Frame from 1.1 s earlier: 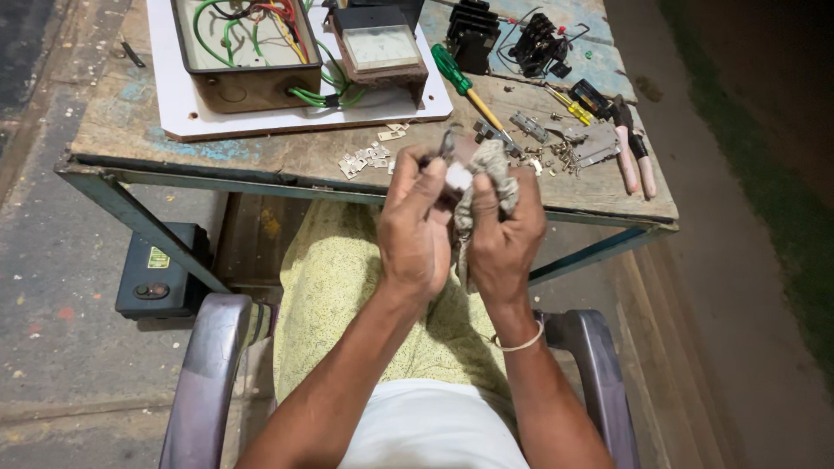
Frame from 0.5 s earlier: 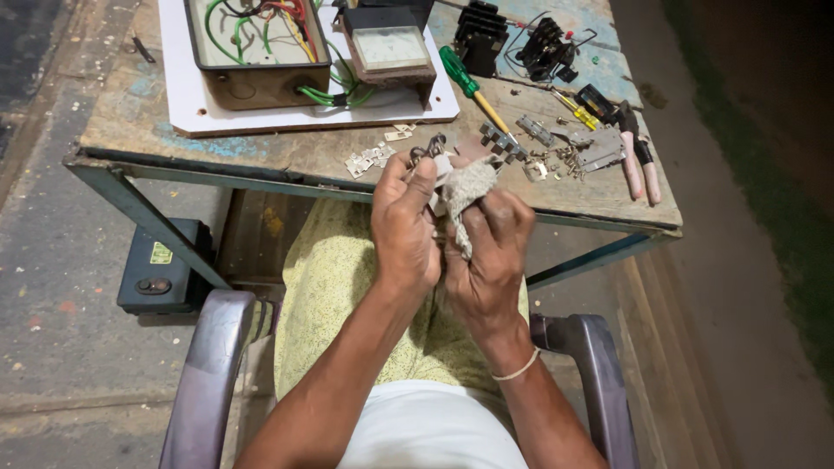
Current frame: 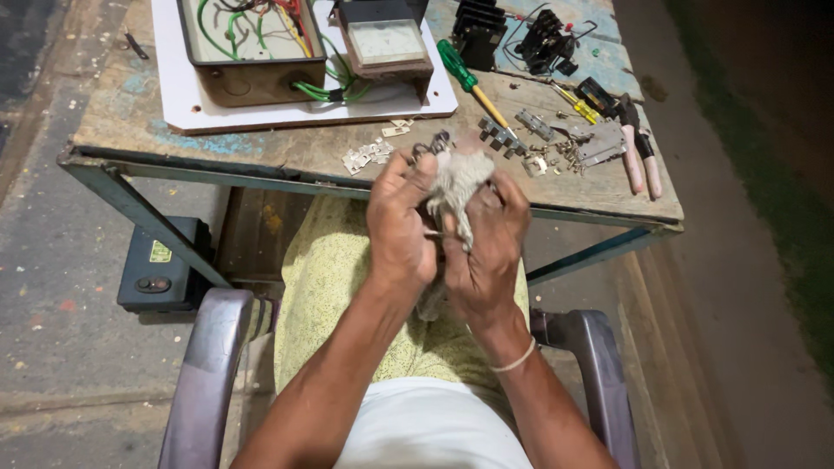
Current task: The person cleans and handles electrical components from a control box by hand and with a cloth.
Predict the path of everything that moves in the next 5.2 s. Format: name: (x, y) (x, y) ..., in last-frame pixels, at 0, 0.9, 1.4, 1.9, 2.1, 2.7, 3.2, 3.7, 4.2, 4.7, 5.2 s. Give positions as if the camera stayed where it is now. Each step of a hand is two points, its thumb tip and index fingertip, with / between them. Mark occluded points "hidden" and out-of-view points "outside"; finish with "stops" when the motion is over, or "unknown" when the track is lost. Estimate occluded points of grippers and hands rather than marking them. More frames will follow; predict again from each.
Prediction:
small white contactor coil with wire leads: (437, 173) (433, 178) (431, 153) (431, 161) (434, 161) hidden hidden (457, 167) (438, 159) (432, 164) (424, 161)
grey cleaning cloth: (460, 188) (468, 235) (456, 190) (451, 198) (464, 191) (482, 173) (488, 173) (479, 193) (454, 215) (447, 203) (448, 187)
left hand: (428, 155)/(433, 158) (417, 147)/(421, 138) (399, 144)/(424, 106) (382, 144)/(431, 108) (368, 145)/(438, 108) (423, 196)/(466, 132) (445, 212)/(472, 128) (445, 213)/(471, 131) (400, 186)/(447, 107) (359, 157)/(437, 116) (348, 161)/(426, 113)
right hand: (451, 217)/(453, 190) (484, 221)/(480, 209) (448, 171)/(454, 164) (451, 183)/(455, 167) (463, 171)/(470, 170) (483, 152)/(494, 148) (487, 155)/(500, 151) (472, 181)/(482, 183) (437, 211)/(448, 215) (436, 175)/(452, 179) (449, 186)/(458, 168)

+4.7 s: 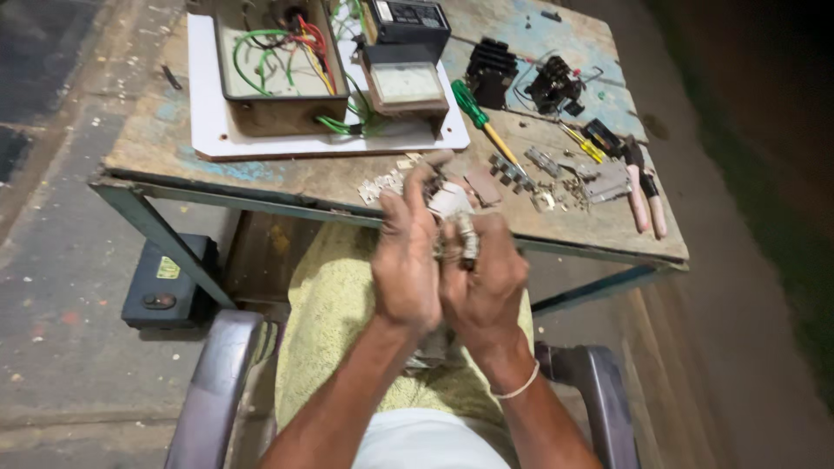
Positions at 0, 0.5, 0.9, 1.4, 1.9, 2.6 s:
grey cleaning cloth: (459, 237) (461, 223) (474, 210) (458, 225) (484, 209) (457, 241)
left hand: (381, 193)/(453, 157) (372, 197)/(443, 154) (373, 201)/(437, 147) (375, 206)/(441, 153) (381, 214)/(444, 157) (396, 184)/(437, 160)
right hand: (450, 210)/(465, 215) (462, 222)/(471, 206) (470, 210)/(476, 209) (452, 220)/(467, 218) (476, 200)/(483, 209) (454, 241)/(458, 228)

